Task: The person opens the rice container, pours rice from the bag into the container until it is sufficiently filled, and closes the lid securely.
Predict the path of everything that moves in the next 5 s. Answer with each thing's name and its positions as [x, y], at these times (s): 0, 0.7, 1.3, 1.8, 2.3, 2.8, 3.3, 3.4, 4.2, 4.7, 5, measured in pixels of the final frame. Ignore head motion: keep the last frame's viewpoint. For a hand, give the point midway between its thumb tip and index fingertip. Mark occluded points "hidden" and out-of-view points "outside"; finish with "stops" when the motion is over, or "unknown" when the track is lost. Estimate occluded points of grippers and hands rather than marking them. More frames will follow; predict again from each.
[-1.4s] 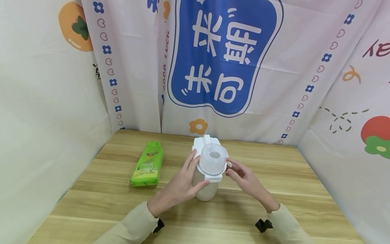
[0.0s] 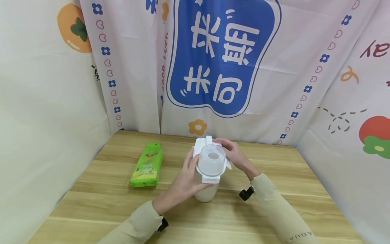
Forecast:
left hand: [202, 168] [196, 165] [187, 158] [181, 155] [179, 154] [178, 155] [182, 152] [184, 152] [187, 160] stops
right hand: [210, 144] [215, 148] [218, 155] [219, 159] [221, 165] [225, 161] [223, 161] [221, 161] [217, 162] stops

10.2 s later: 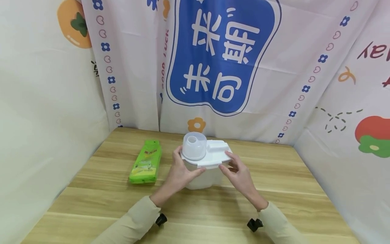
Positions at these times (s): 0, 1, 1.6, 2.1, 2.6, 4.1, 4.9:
left hand: [189, 157] [187, 153] [184, 149] [182, 144] [182, 142] [199, 161] [199, 161]
right hand: [218, 159] [226, 143] [216, 141] [215, 145] [213, 151] [210, 165] [211, 165]

